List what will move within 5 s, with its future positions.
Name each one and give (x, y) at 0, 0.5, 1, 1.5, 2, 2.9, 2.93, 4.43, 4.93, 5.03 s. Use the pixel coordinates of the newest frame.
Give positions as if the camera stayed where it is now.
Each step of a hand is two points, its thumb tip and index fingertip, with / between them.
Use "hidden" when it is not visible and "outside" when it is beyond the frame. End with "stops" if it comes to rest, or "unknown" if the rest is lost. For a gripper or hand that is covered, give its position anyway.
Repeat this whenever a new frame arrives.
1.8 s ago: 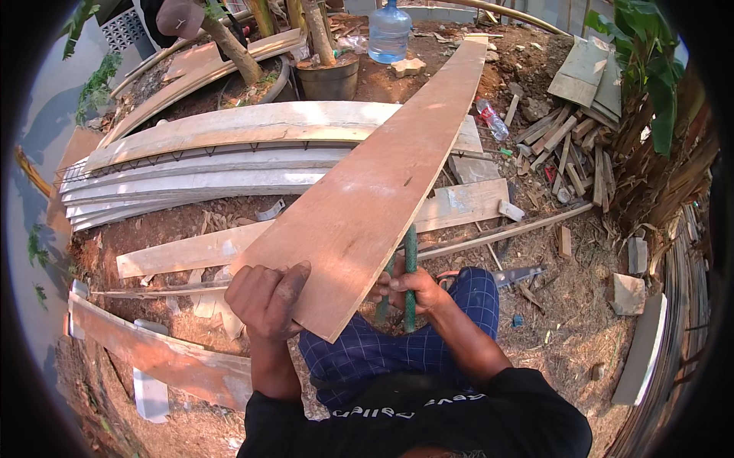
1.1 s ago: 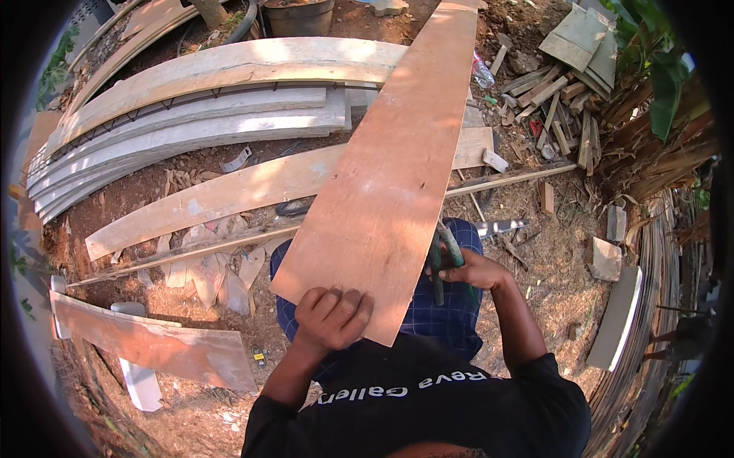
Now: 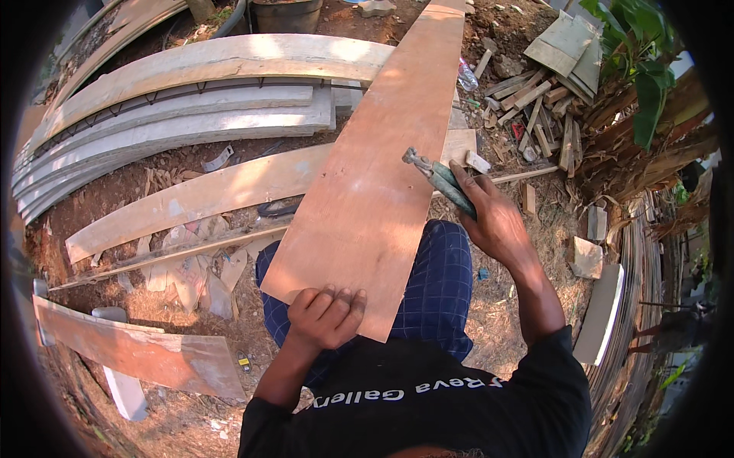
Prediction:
long plywood board with a small cross slat: (381, 160) (383, 153) (328, 84) (346, 79) (306, 61) (328, 105) (325, 104) (353, 137) (364, 126) (367, 123)
green-handled pincers: (442, 183) (484, 196) (380, 183) (389, 140) (406, 234) (444, 212) stops
left hand: (355, 298)/(360, 296) (338, 291)/(337, 278) (207, 203)/(178, 195) (240, 196)/(195, 179) (180, 160)/(157, 154) (224, 220)/(229, 216) (225, 221)/(231, 216) (312, 251)/(316, 236) (340, 269)/(334, 252) (346, 273)/(341, 258)
right hand: (469, 212)/(459, 163) (463, 207)/(469, 181) (380, 222)/(368, 171) (385, 174)/(372, 126) (404, 261)/(390, 224) (458, 219)/(460, 211) (457, 219)/(459, 211) (403, 167)/(398, 158) (412, 175)/(398, 170) (417, 170)/(400, 168)

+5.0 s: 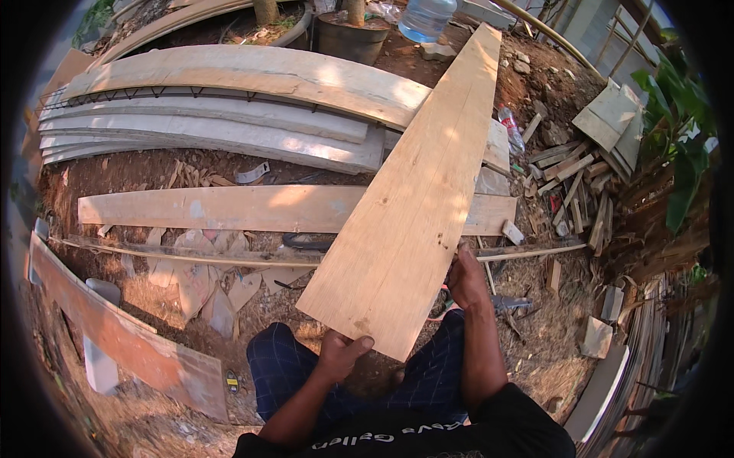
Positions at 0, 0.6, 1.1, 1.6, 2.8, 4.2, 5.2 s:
long plywood board with a small cross slat: (422, 183) (428, 183) (323, 147) (265, 185) (365, 232) (248, 357) (284, 271)
left hand: (369, 337)/(365, 318) (370, 217)/(336, 191) (170, 273)/(147, 239) (106, 426)/(93, 409) (363, 312)/(352, 261) (292, 380)/(289, 354) (251, 286)/(238, 250)
right hand: (462, 243)/(443, 235) (432, 242)/(428, 229) (380, 257)/(374, 240) (460, 150)/(435, 151) (431, 268)/(424, 261) (455, 279)/(451, 266) (262, 293)/(255, 280)

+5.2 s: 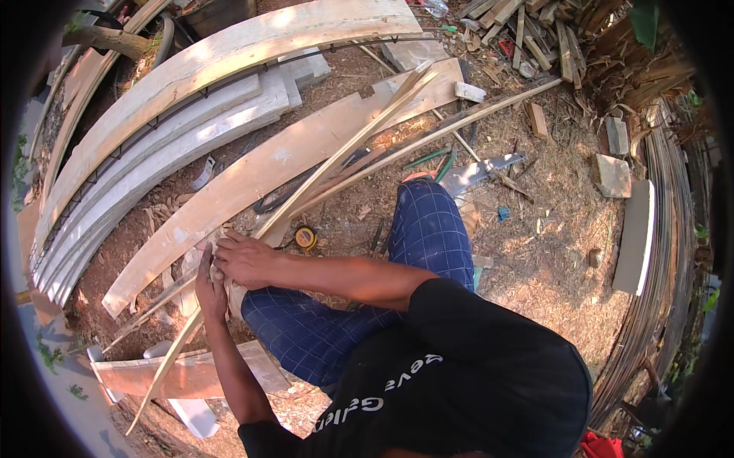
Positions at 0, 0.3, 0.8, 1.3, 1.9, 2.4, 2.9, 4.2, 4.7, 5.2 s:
long plywood board with a small cross slat: (247, 246) (273, 240) (262, 221) (273, 209) (266, 230) (269, 208) (270, 214) (284, 205) (276, 206) (274, 219)
green-handled pincers: (436, 160) (436, 160) (436, 160) (447, 157) (462, 153) (483, 205) (674, 229) (423, 55) (377, 117) (683, 179)
left hand: (231, 275)/(207, 253) (240, 278)/(232, 275) (215, 252)/(212, 256) (230, 259)/(216, 253) (236, 268)/(223, 266) (270, 219)/(248, 195) (295, 200)/(285, 190) (295, 201)/(281, 196) (293, 200)/(279, 190) (290, 206)/(276, 197)
right hand: (236, 276)/(227, 269) (404, 173)/(402, 163) (414, 199)/(421, 208) (436, 178)/(443, 180) (462, 173)/(464, 175) (467, 226)/(466, 212) (668, 222)/(667, 208) (389, 100)/(386, 92) (390, 114)/(381, 105) (696, 181)/(693, 169)

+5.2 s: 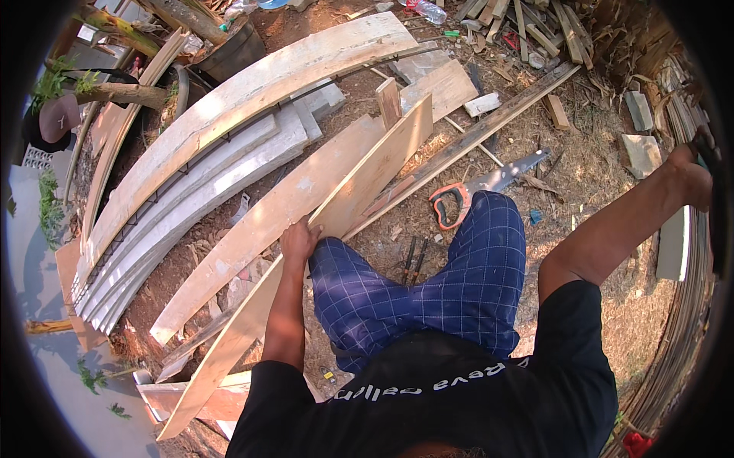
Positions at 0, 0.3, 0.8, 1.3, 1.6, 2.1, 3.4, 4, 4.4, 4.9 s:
long plywood board with a small cross slat: (307, 243) (309, 238) (306, 232) (308, 240) (301, 234) (302, 242) (323, 230) (325, 232) (317, 243) (296, 287)
green-handled pincers: (706, 155) (411, 132) (517, 141) (420, 140) (375, 143) hidden (524, 244) (524, 244) (524, 244) hidden
hammer with teal handle: hidden hidden hidden hidden hidden hidden hidden (505, 306) (528, 292) hidden
left hand: (322, 229)/(309, 221) (318, 226)/(303, 220) (319, 224)/(305, 216) (320, 230)/(304, 225) (313, 236)/(297, 224) (318, 232)/(303, 225) (313, 236)/(295, 226) (313, 240)/(294, 232) (322, 240)/(309, 234) (341, 237)/(342, 237)

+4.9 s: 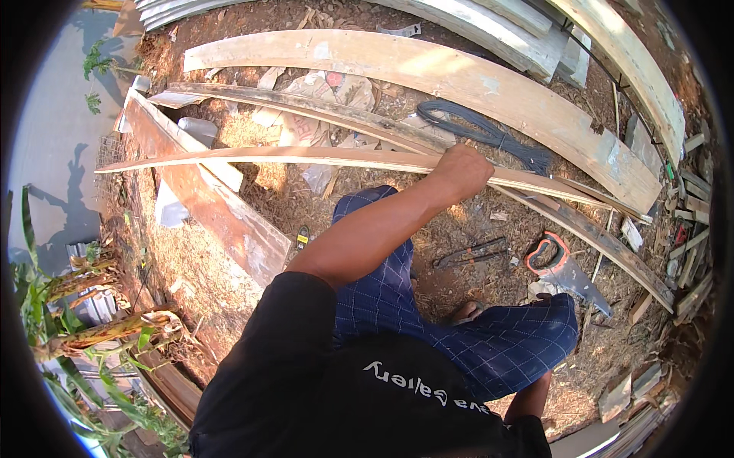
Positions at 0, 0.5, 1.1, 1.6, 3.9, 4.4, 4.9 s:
long plywood board with a small cross slat: (384, 160) (349, 148) (412, 176) (453, 167) (447, 186) (443, 169) (354, 245)
green-handled pincers: hidden hidden hidden (544, 334) (583, 339) (596, 344) (708, 275)
left hand: (478, 177)/(477, 177) (491, 171)/(491, 171) (462, 202)/(483, 186) (457, 195)/(486, 177) (507, 244)/(517, 214) (549, 138)/(516, 104) (497, 223)/(464, 169)
right hand: (522, 333)/(523, 333) (499, 331)/(501, 331) (505, 306)/(506, 304) (513, 337)/(518, 339) (571, 342)/(572, 339) (576, 356)/(581, 346) (692, 276)/(697, 258)

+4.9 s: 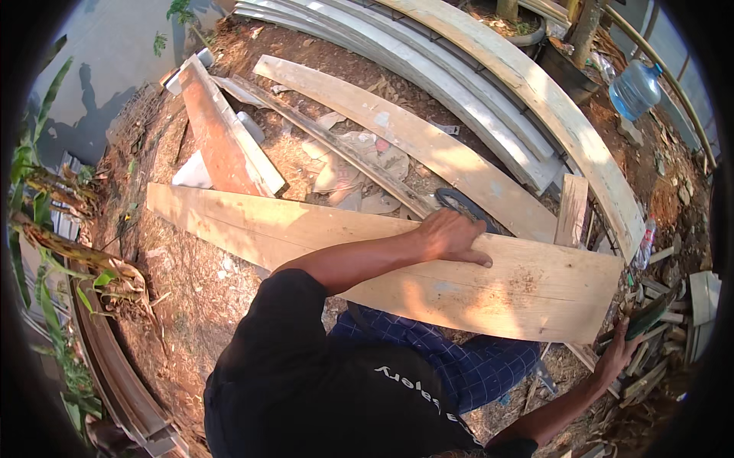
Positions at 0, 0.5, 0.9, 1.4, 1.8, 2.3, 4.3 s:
long plywood board with a small cross slat: (384, 261) (329, 289) (329, 285) (302, 218) (293, 162) (297, 198) (291, 196)
green-handled pincers: (645, 321) (615, 274) (598, 280) (592, 296) (436, 181) (403, 242) hidden
left hand: (482, 264)/(468, 232) (315, 264)/(285, 252) (266, 288)/(283, 275) (216, 214)/(237, 193) (286, 205)/(273, 204) (362, 294)/(376, 298) (325, 269)/(341, 258)
right hand: (626, 319)/(633, 311) (602, 283)/(614, 279) (597, 285)/(603, 280) (586, 295)/(583, 283) (428, 200)/(430, 189) (393, 240)/(393, 240) unknown

